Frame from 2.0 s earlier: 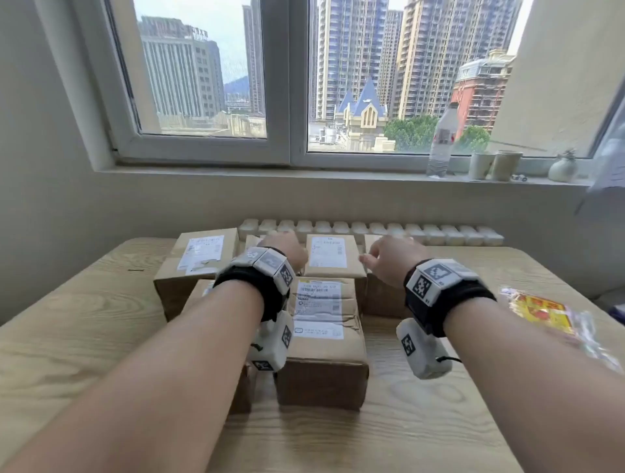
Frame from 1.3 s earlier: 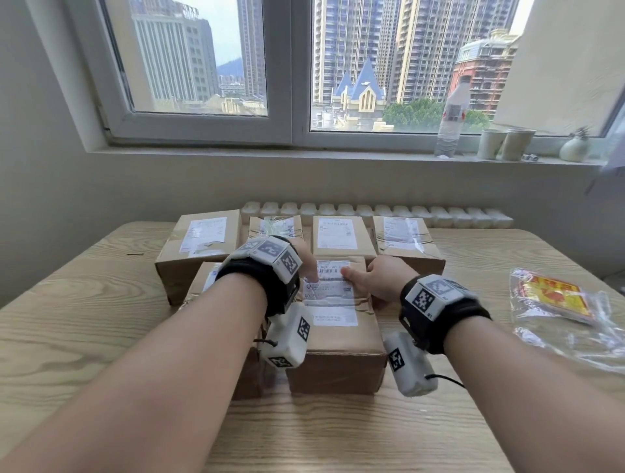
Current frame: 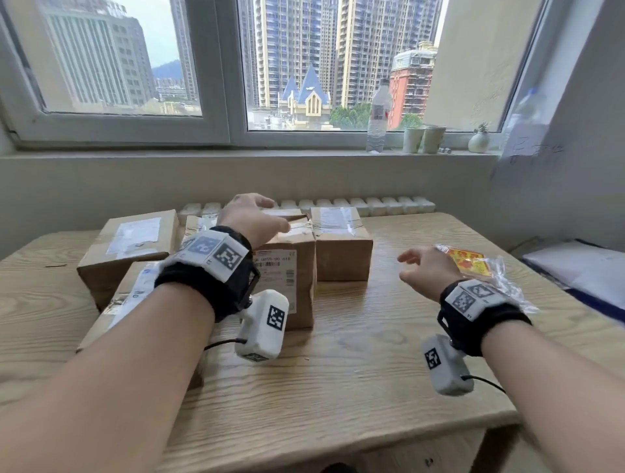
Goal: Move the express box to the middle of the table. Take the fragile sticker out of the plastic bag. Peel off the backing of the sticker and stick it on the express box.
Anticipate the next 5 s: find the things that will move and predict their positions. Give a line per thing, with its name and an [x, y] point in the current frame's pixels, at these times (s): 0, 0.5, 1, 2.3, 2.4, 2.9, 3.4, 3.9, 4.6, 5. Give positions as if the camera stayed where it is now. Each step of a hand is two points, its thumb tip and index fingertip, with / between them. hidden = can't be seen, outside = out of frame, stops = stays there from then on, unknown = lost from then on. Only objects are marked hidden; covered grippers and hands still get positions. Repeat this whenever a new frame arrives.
clear plastic bag of stickers: [476, 268] [455, 277] [421, 297] [396, 317] [394, 317] [394, 315] [408, 330] stops
yellow and red fragile sticker: hidden hidden hidden hidden hidden [400, 306] [385, 283] [374, 224] [368, 219] [364, 212]
left hand: [288, 223]/[275, 201] [294, 228]/[288, 209] [388, 261]/[404, 263] [381, 301]/[368, 296] [370, 301]/[366, 297] [371, 288]/[370, 296] [378, 236]/[371, 250] [340, 204]/[341, 208] [342, 230]/[339, 235] [350, 246]/[350, 246]
right hand: [404, 274]/[397, 259] [413, 317]/[412, 300] [394, 330]/[408, 319] [410, 307]/[415, 299] [417, 305]/[419, 299] [429, 294]/[432, 300] [423, 258]/[425, 267] [370, 222]/[376, 208] [366, 211]/[369, 199] [362, 203]/[368, 194]

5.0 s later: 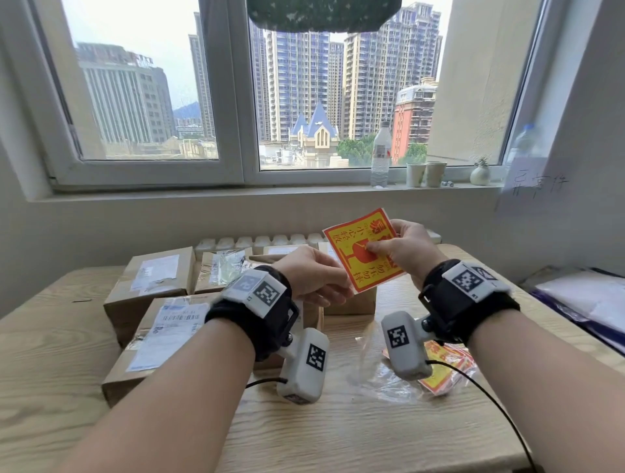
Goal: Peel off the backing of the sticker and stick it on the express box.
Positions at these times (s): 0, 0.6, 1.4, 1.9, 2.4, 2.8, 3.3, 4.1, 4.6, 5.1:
yellow and red fragile sticker: [364, 251] [325, 236] [315, 211] [247, 200] [238, 218] [246, 226] [266, 221] [281, 256] [282, 262] [281, 265]
white sticker backing paper: hidden hidden [256, 228] [96, 279] [123, 315] [81, 359] stops
left hand: [352, 283]/[352, 283] [339, 240]/[339, 242] [246, 237]/[237, 234] [104, 292]/[106, 293] [108, 312]/[110, 318] [154, 256]/[164, 261] [245, 238]/[239, 230] [263, 269]/[261, 252] [271, 271]/[264, 254] [275, 274]/[268, 263]
right hand: [363, 242]/[368, 234] [335, 234]/[338, 237] [351, 204]/[347, 211] [278, 203]/[274, 209] [268, 221]/[264, 228] [273, 225]/[270, 221] [302, 220]/[293, 219] [298, 258]/[300, 250] [295, 262]/[300, 252] [288, 268]/[298, 254]

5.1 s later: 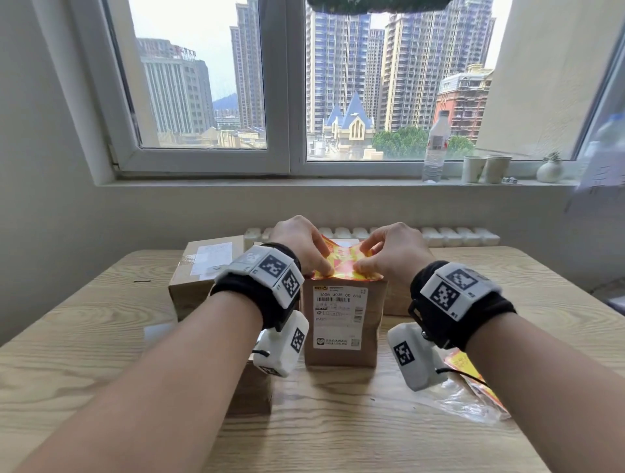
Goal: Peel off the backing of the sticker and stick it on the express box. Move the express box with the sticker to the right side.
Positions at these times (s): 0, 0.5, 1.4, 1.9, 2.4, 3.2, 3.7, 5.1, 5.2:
cardboard box with shipping label: [342, 310] [340, 315] [345, 318] [347, 319] [348, 321] [365, 249] [443, 186] [471, 259] [471, 259]
yellow and red fragile sticker: [343, 260] [346, 269] [345, 269] [349, 273] [348, 274] [369, 212] [451, 152] [475, 226] [475, 226]
left hand: [338, 270]/[330, 257] [343, 278]/[328, 263] [349, 286]/[328, 262] [332, 319]/[311, 249] [329, 322]/[316, 260] [344, 268]/[328, 176] [422, 205]/[392, 133] [408, 246]/[402, 228] [393, 250]/[386, 235]
right hand: [351, 264]/[360, 250] [347, 268]/[362, 258] [355, 270]/[367, 250] [376, 270]/[378, 277] [381, 266]/[383, 271] [387, 270]/[402, 203] [463, 204]/[480, 157] [514, 250]/[525, 248] [492, 249]/[493, 257]

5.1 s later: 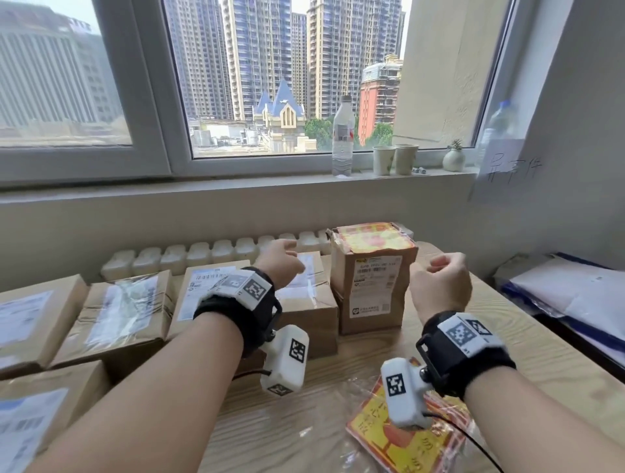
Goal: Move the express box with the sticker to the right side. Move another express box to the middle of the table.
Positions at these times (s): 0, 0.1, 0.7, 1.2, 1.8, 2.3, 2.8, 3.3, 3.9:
cardboard box with shipping label: [306, 302] [306, 302] [301, 309] [285, 285] [201, 422] [184, 436] outside outside outside
left hand: [302, 270]/[297, 244] [284, 277]/[278, 255] [287, 296]/[274, 263] [269, 310]/[246, 256] [168, 442]/[167, 327] [171, 440]/[155, 368] [137, 451]/[122, 396] [336, 442]/[352, 454] [361, 417]/[340, 409]
right hand: [419, 264]/[430, 261] [395, 267]/[398, 276] [329, 299]/[338, 321] [330, 332]/[335, 287] [263, 392]/[278, 347] [265, 398]/[270, 368] [292, 415]/[291, 400] [401, 402]/[392, 405] [387, 425]/[391, 396]

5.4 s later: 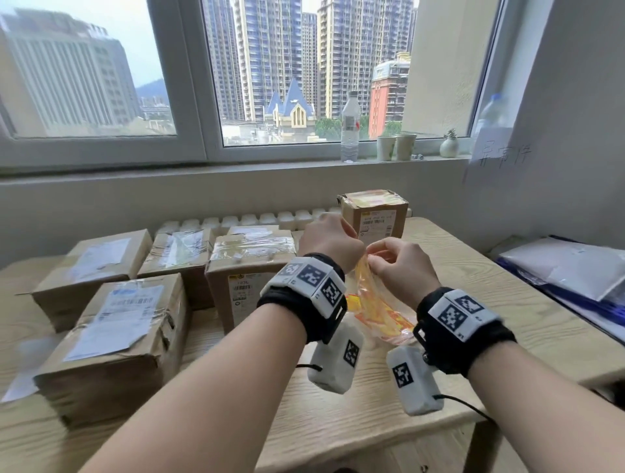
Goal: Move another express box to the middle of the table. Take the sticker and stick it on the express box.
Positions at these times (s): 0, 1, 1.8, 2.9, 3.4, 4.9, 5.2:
clear plastic bag of stickers: [383, 314] [358, 328] stops
yellow and red fragile sticker: [362, 283] [336, 210] [326, 216] [184, 216] [190, 200] [256, 221] [253, 235]
white sticker backing paper: hidden hidden [308, 214] [11, 381] stops
left hand: [354, 245]/[359, 238] [309, 210]/[303, 200] [283, 195]/[284, 189] [24, 315]/[27, 298] [158, 159]/[169, 192] [230, 223]/[209, 213] [229, 234]/[216, 232]
right hand: [372, 257]/[366, 251] [327, 214]/[334, 201] [336, 183]/[335, 195] [209, 184]/[205, 194] [205, 168]/[202, 177] [292, 225]/[286, 220] [286, 238]/[281, 232]

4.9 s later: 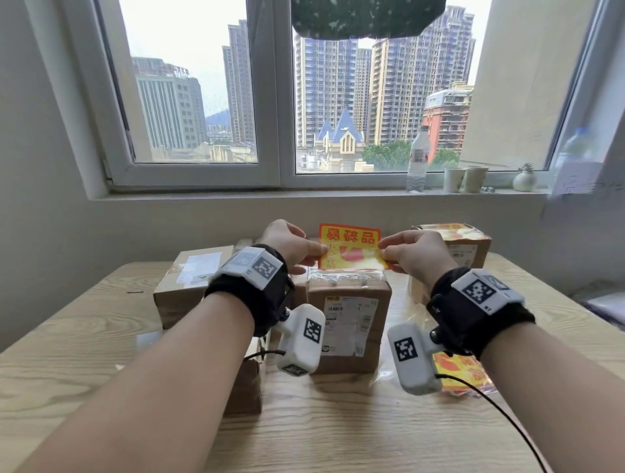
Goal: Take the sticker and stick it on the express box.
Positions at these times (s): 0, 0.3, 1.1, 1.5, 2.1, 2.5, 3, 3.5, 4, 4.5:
cardboard box with shipping label: [346, 320] [346, 320] [346, 320] [346, 320] [348, 318] [351, 316] [393, 243] [393, 267] [391, 276] [391, 272]
yellow and red fragile sticker: [351, 248] [347, 261] [347, 269] [344, 271] [347, 273] [354, 265] [397, 188] [396, 230] [396, 239] [394, 237]
left hand: [329, 248]/[309, 238] [326, 259]/[315, 255] [332, 272]/[319, 266] [335, 266]/[325, 251] [340, 299]/[324, 275] [338, 310]/[341, 280] [387, 236]/[370, 204] [385, 267]/[377, 229] [380, 276]/[362, 241] [375, 274]/[362, 240]
right hand: [383, 254]/[379, 249] [375, 266]/[373, 260] [367, 269]/[371, 270] [358, 262]/[361, 255] [372, 258]/[372, 280] [360, 268]/[377, 293] [422, 189]/[425, 200] [420, 239]/[426, 230] [411, 261]/[421, 259] [417, 261]/[423, 260]

